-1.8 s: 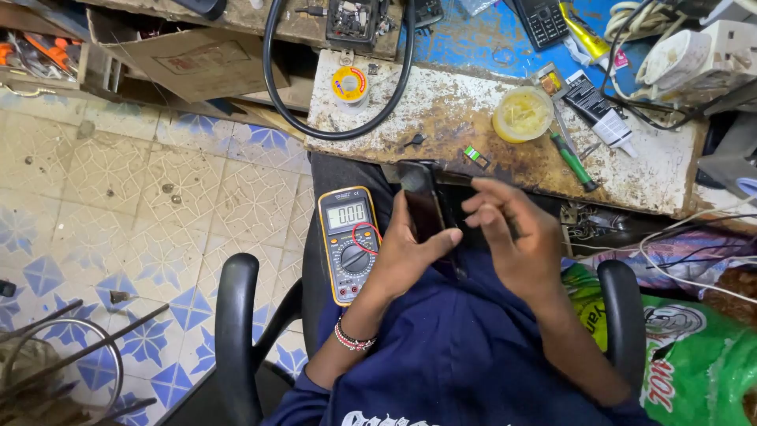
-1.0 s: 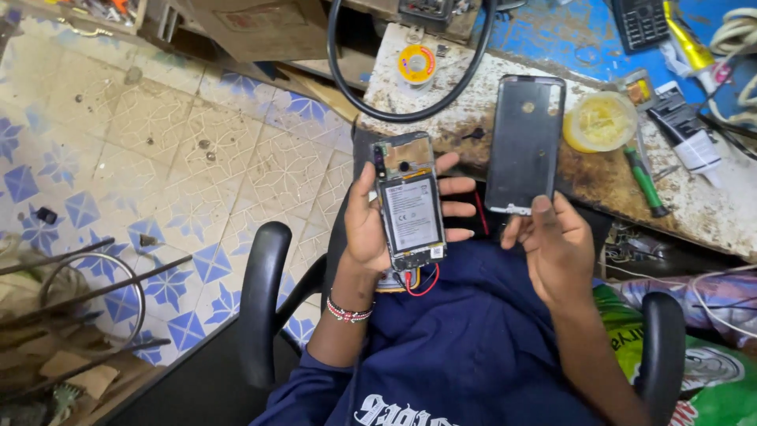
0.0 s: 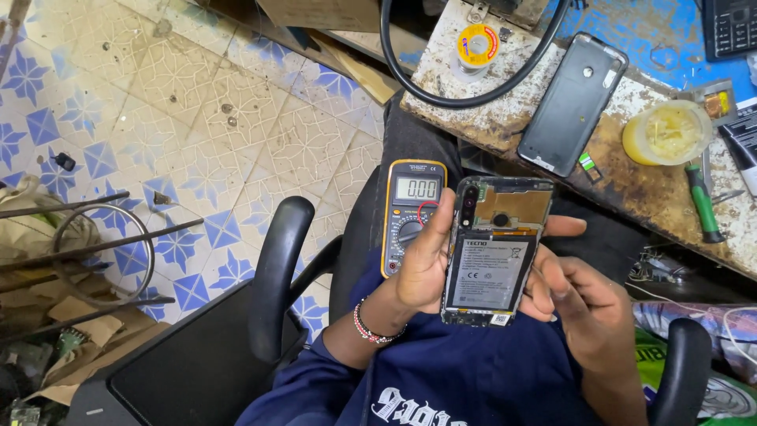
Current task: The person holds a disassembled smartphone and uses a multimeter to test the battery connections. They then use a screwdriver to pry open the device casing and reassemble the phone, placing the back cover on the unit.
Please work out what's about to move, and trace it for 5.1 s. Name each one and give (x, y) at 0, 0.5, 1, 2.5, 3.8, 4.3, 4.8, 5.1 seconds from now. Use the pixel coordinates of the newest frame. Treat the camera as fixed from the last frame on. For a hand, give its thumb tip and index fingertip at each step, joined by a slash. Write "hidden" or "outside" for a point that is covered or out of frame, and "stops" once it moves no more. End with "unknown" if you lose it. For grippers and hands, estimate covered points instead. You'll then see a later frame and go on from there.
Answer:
opened smartphone with exposed battery: (496, 251) (498, 254) (504, 265) (462, 226) (466, 224) (484, 225) (497, 232) (504, 235)
left hand: (445, 196)/(523, 243) (452, 202)/(537, 269) (468, 224)/(559, 228) (404, 210)/(500, 167) (412, 216)/(501, 176) (437, 221)/(523, 185) (458, 226)/(536, 192) (462, 228)/(543, 199)
right hand: (555, 279)/(534, 276) (556, 275)/(531, 281) (553, 274)/(535, 274) (473, 318)/(487, 300) (479, 294)/(470, 289) (483, 294)/(475, 277) (483, 291)/(489, 270) (491, 286)/(492, 261)

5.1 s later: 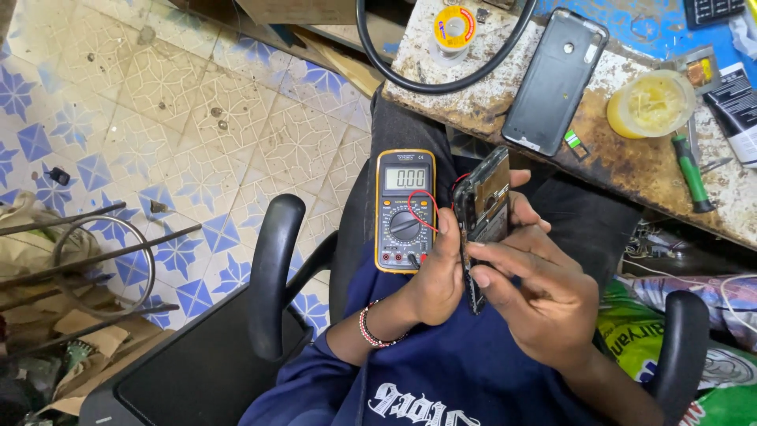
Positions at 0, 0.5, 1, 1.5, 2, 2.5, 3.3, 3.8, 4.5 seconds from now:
opened smartphone with exposed battery: (484, 219) (482, 219) (478, 217) (466, 221) (483, 238) (485, 237) (488, 234) (495, 232) (500, 241)
left hand: (441, 214)/(522, 180) (443, 207)/(517, 168) (438, 202)/(514, 167) (422, 207)/(493, 165) (461, 244)/(503, 195) (470, 244)/(502, 195) (472, 248)/(507, 194) (456, 258)/(530, 185) (432, 244)/(565, 207)
right hand: (476, 271)/(476, 246) (494, 289)/(475, 240) (514, 283)/(471, 250) (540, 336)/(477, 292) (504, 300)/(513, 277) (503, 302)/(514, 280) (503, 296)/(514, 277) (490, 300)/(503, 291) (465, 303)/(477, 296)

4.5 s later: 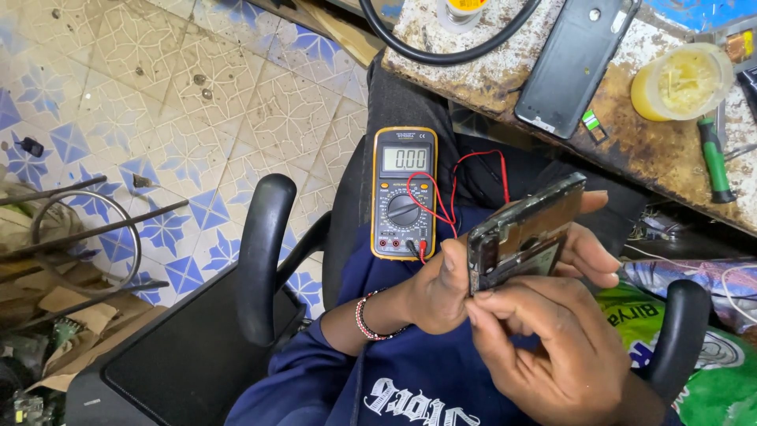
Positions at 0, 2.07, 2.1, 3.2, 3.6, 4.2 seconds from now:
opened smartphone with exposed battery: (523, 240) (503, 224) (502, 226) (507, 251) stops
green-handled screwdriver: (711, 149) (704, 270) (686, 271) (574, 353) stops
left hand: (448, 246)/(596, 200) (470, 180)/(550, 173) (471, 182)/(550, 175) (487, 250)/(513, 193) (497, 250)/(511, 192) (503, 255)/(508, 196)
right hand: (475, 303)/(491, 298) (721, 325)/(710, 317) (721, 325)/(710, 317) (558, 379)/(553, 332) (567, 375)/(551, 336) (564, 367)/(559, 339)

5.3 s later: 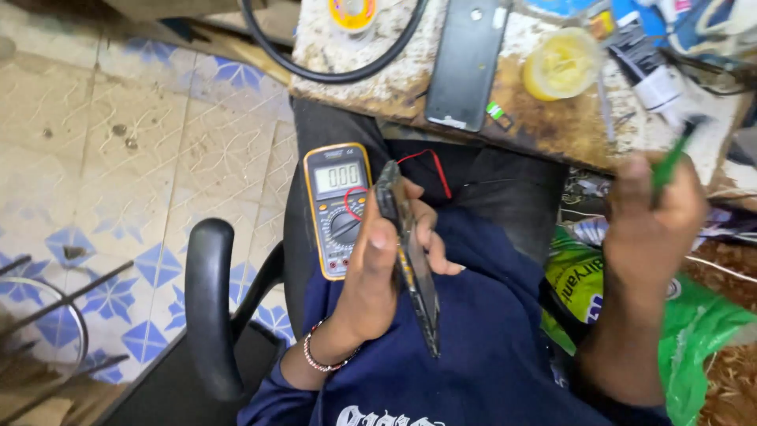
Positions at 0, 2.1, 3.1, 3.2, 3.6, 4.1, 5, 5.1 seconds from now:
green-handled screwdriver: (665, 169) (546, 125) stops
left hand: (381, 234)/(421, 195) (434, 245)/(413, 219) (427, 252)/(402, 216) stops
right hand: (636, 170)/(631, 182) (641, 288)/(640, 298) (601, 267)/(639, 298) (594, 312)/(627, 331) (595, 316)/(626, 340) (586, 337)/(618, 353) (593, 330)/(622, 357) (596, 326)/(624, 351)

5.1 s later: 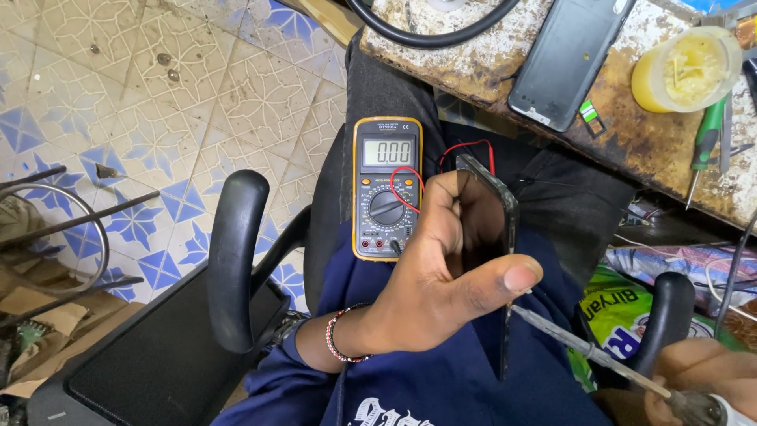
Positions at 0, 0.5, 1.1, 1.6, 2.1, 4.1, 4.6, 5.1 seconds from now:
opened smartphone with exposed battery: (499, 251) (500, 250) (500, 250) (501, 250) (500, 250) (470, 300) (479, 293) (491, 282)
left hand: (528, 265)/(486, 215) (530, 264)/(486, 214) (529, 264)/(488, 213) (532, 264)/(488, 213) (529, 266)/(487, 213) (481, 260)/(483, 222) (490, 253)/(491, 220) (491, 267)/(500, 211)
right hand: (641, 369)/(669, 403) (639, 384)/(667, 399) (642, 372)/(662, 404) (639, 383)/(670, 397) (638, 372)/(664, 392) unknown

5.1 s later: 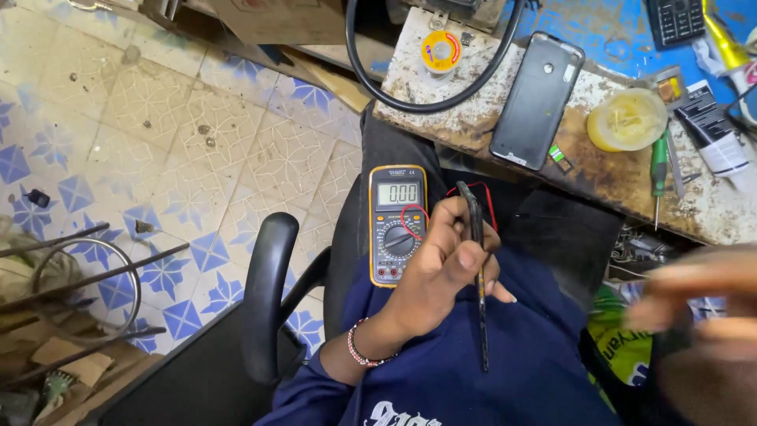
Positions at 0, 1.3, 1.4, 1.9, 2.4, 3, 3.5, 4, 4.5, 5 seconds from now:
opened smartphone with exposed battery: (479, 270) (502, 265) (501, 265) (499, 266) (500, 269) (499, 269) (478, 273) (492, 291) stops
left hand: (474, 252)/(484, 220) (499, 263)/(504, 226) (500, 263)/(505, 225) (492, 262)/(502, 225) (484, 259)/(505, 225) (483, 258)/(505, 227) (466, 246)/(508, 237) (475, 256)/(482, 278) (470, 242)/(488, 277) (470, 241)/(484, 271)
right hand: (631, 316)/(599, 282) (509, 319)/(510, 307) (508, 321)/(510, 310) (504, 322)/(507, 313) (503, 326)/(507, 314) (507, 322)/(506, 311) (533, 304)/(540, 285) (510, 286)/(525, 256) stops

